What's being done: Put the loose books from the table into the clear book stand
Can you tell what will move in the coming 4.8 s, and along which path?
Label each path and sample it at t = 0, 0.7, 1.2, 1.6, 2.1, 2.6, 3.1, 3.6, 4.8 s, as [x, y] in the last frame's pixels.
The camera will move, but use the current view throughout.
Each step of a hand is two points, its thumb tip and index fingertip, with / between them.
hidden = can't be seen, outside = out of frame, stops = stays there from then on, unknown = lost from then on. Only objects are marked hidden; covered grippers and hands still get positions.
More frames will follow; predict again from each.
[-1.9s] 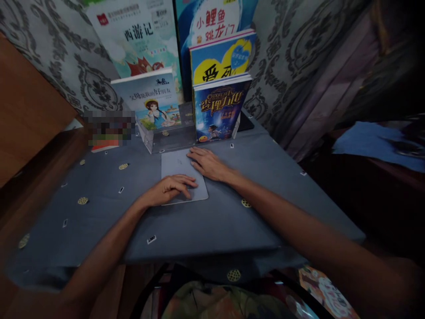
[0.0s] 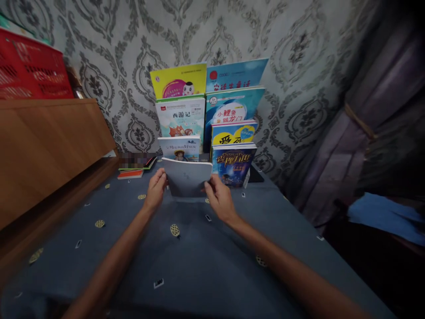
gray notebook: [187, 178] [182, 190] [176, 172] [179, 153] [180, 150] [181, 151] [180, 151] [180, 152] [180, 155]
left hand: [169, 173]/[171, 175] [167, 182]/[171, 184] [162, 170]/[162, 168] [163, 150]/[163, 152] [165, 150]/[166, 149] [166, 150]/[166, 147] [165, 149]/[166, 150] [165, 150]/[165, 152] [159, 164]/[159, 157]
right hand: [205, 184]/[204, 185] [201, 197]/[194, 190] [192, 181]/[187, 171] [198, 153]/[193, 145] [193, 157]/[195, 143] [193, 159]/[197, 147] [192, 160]/[195, 147] [192, 160]/[196, 147] [194, 165]/[200, 149]

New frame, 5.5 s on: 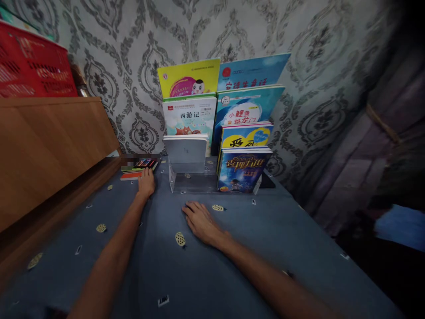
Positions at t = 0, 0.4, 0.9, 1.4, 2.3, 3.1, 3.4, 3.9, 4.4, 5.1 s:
red folk culture book with black back cover: [143, 164] [144, 162] [143, 166] [139, 186] [142, 200] [161, 230] [175, 243] [201, 240] [201, 240] [196, 239]
left hand: [151, 178]/[152, 170] [151, 173]/[152, 164] [147, 175]/[149, 172] [136, 199]/[143, 196] [137, 191]/[134, 186] [157, 213]/[159, 201] [169, 222]/[173, 207] [191, 217]/[194, 205] [192, 215]/[192, 204] [181, 209]/[186, 206]
right hand: [187, 216]/[181, 212] [187, 216]/[182, 212] [187, 216]/[182, 211] [187, 216]/[181, 212] [187, 216]/[181, 212] [188, 211]/[182, 207] [188, 208]/[182, 205] [196, 204]/[190, 202] [196, 209]/[189, 201] [197, 210]/[192, 200]

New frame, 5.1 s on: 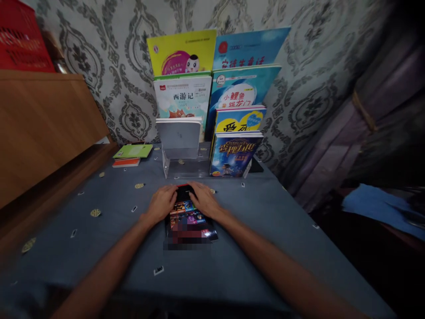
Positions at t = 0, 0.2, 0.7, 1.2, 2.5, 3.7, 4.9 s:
red folk culture book with black back cover: [189, 215] [187, 214] [187, 215] [187, 214] [179, 220] [180, 220] [182, 214]
left hand: [175, 193]/[179, 190] [167, 189]/[170, 188] [168, 191]/[170, 190] [168, 191]/[169, 189] [168, 192]/[173, 191] [195, 201]/[199, 192] [195, 196]/[200, 190]
right hand: [190, 193]/[186, 184] [192, 192]/[186, 186] [191, 193]/[187, 186] [191, 193]/[186, 187] [201, 183]/[196, 178] [201, 187]/[194, 187] [205, 205]/[195, 197]

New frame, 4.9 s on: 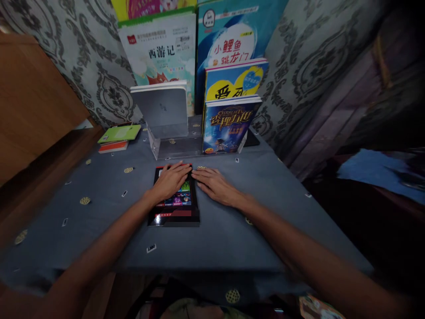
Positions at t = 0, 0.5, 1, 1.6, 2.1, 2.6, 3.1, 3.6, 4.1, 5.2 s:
red folk culture book with black back cover: [175, 194] [175, 193] [174, 193] [178, 186] stops
left hand: [186, 175]/[192, 169] [186, 173]/[195, 167] [186, 177]/[195, 172] [186, 170]/[194, 165] [185, 179]/[194, 174] [185, 178]/[193, 172] [183, 178]/[193, 174] [185, 183]/[197, 180] [186, 189]/[197, 187] [181, 217]/[197, 207]
right hand: [198, 184]/[187, 177] [198, 183]/[189, 179] [198, 185]/[189, 179] [199, 183]/[190, 176] [199, 184]/[190, 182] [199, 185]/[190, 183] [199, 186]/[191, 184] [198, 187]/[194, 191] [198, 196]/[195, 201] [204, 212]/[200, 216]

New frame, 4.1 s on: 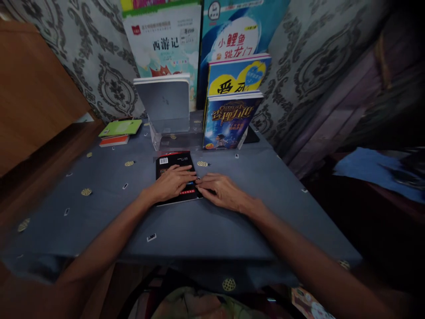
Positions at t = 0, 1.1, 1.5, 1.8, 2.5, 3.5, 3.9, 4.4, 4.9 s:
red folk culture book with black back cover: [177, 177] [177, 178] [176, 178] [175, 179] [186, 223] [176, 162] [175, 158] [182, 173] [182, 180]
left hand: [186, 182]/[197, 180] [181, 208]/[196, 199] [160, 213]/[176, 201] [159, 214]/[166, 199] [157, 270]/[174, 254] [164, 175]/[165, 165] [167, 174]/[162, 158] [170, 180]/[166, 165] [168, 183]/[166, 177]
right hand: [198, 189]/[195, 193] [204, 203]/[199, 208] [204, 203]/[199, 208] [202, 205]/[193, 196] [231, 268]/[214, 256] [204, 174]/[197, 170] [199, 170]/[195, 170] [199, 178]/[202, 179] [198, 184]/[201, 182]

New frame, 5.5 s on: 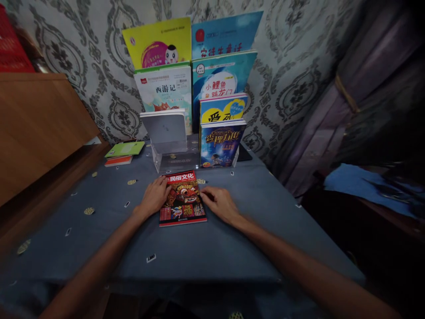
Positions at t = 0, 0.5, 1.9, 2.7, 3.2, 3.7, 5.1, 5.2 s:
left hand: [170, 186]/[170, 180] [170, 184]/[171, 180] [189, 179]/[193, 174] [191, 180]/[195, 174] [192, 180]/[195, 174] [192, 183]/[197, 179] stops
right hand: [201, 194]/[196, 197] [191, 186]/[186, 179] [194, 179]/[190, 172] [196, 185]/[190, 178] [197, 186]/[190, 180] [199, 191]/[191, 185] [197, 227]/[192, 197] [197, 222]/[192, 197]

